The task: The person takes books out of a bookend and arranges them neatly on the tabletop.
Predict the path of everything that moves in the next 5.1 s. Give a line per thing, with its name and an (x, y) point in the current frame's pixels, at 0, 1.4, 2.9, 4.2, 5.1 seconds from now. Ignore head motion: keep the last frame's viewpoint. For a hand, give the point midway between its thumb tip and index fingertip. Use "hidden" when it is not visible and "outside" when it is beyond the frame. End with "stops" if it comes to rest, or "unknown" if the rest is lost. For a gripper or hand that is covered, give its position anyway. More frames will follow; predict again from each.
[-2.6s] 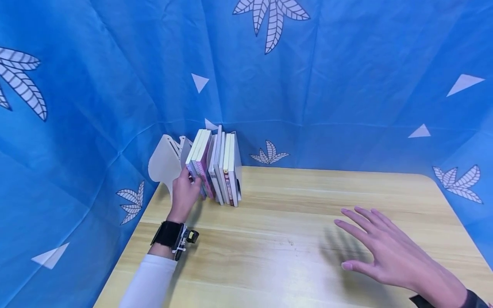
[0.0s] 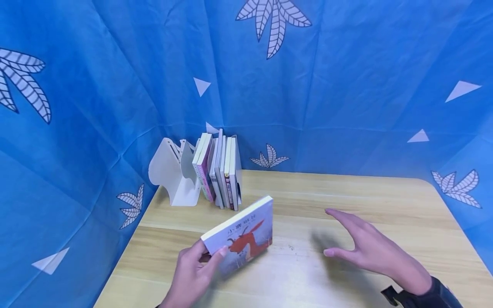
lavender book with red deer cover: (240, 239) (279, 262) (270, 191) (262, 195) (263, 196)
left hand: (220, 244) (256, 253) (186, 176) (199, 174) (200, 176)
right hand: (321, 231) (293, 260) (276, 186) (273, 196) (274, 198)

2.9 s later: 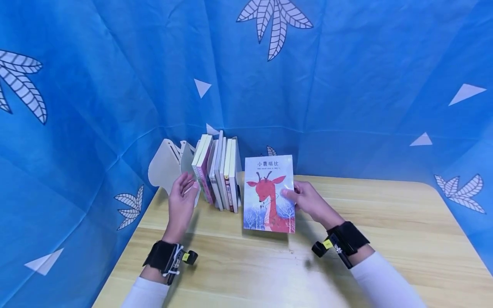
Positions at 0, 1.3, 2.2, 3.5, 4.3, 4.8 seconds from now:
pale green illustrated book: (201, 167) (202, 165) (201, 167) (190, 189) (181, 214) (209, 238)
left hand: (185, 178) (199, 176) (199, 178) (181, 192) (165, 219) (193, 243)
right hand: (276, 189) (273, 198) (274, 200) (282, 219) (279, 224) (267, 236)

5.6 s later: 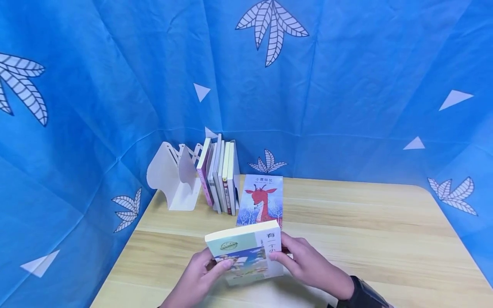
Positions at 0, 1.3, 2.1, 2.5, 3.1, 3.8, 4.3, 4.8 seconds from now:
pale green illustrated book: (247, 255) (296, 192) (304, 199) stops
pink illustrated book: (206, 172) (206, 172) (205, 170) (205, 170) (205, 169) (203, 171) (199, 178) (193, 186)
left hand: (228, 252) (189, 176) (196, 170) (198, 170) (201, 174) (200, 176) (191, 181) (182, 190)
right hand: (261, 247) (307, 185) (313, 191) (311, 194) (312, 200) (313, 201) (318, 193) (320, 196)

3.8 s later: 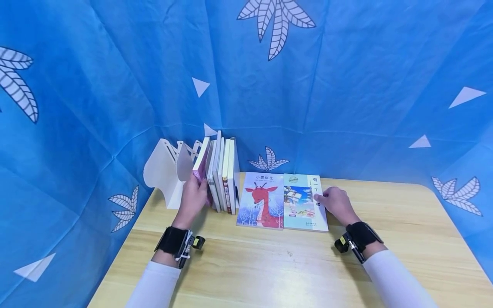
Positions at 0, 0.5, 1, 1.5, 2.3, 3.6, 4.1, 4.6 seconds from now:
pink illustrated book: (202, 169) (198, 177) (191, 186) (189, 203) (222, 227) (271, 248) (301, 222) (324, 203)
left hand: (198, 174) (190, 180) (180, 189) (174, 208) (207, 233) (252, 244) (213, 200) (202, 185)
right hand: (315, 201) (320, 193) (323, 196) (321, 202) (299, 221) (288, 241) (317, 217) (340, 195)

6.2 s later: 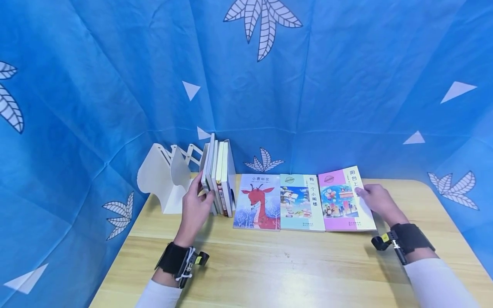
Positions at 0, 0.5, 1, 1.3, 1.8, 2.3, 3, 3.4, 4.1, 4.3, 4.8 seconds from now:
pink illustrated book: (345, 199) (342, 203) (342, 205) (341, 205) (343, 206) (353, 206) stops
dark green book with round picture: (206, 176) (205, 176) (204, 176) (203, 176) (201, 179) (197, 182) (190, 192) (186, 203) (215, 228) (233, 233) (267, 248)
left hand: (202, 180) (201, 182) (201, 184) (201, 185) (198, 186) (190, 189) (177, 199) (172, 211) (198, 232) (214, 238) (247, 252)
right hand: (353, 188) (352, 197) (351, 200) (351, 200) (355, 195) (351, 185) (339, 188) (331, 192) (315, 211) (307, 218) (292, 239)

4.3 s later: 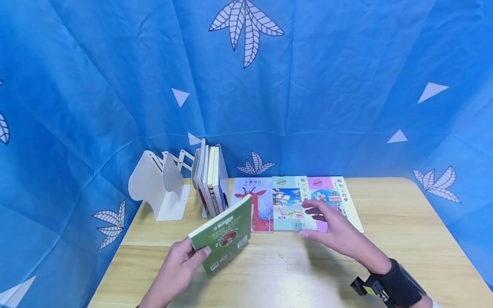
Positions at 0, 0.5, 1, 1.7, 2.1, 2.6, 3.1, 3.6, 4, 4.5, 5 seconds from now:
dark green book with round picture: (224, 235) (257, 248) (271, 258) (272, 259) (283, 250) (306, 230) (334, 210) (363, 199) (374, 197) (387, 198) (386, 199)
left hand: (206, 242) (239, 254) (252, 261) (254, 256) (242, 244) (196, 208) (186, 180) (192, 172) (190, 172) (190, 174) (196, 183)
right hand: (297, 218) (283, 239) (278, 252) (284, 251) (297, 242) (321, 223) (349, 202) (377, 189) (389, 186) (397, 184) (393, 183)

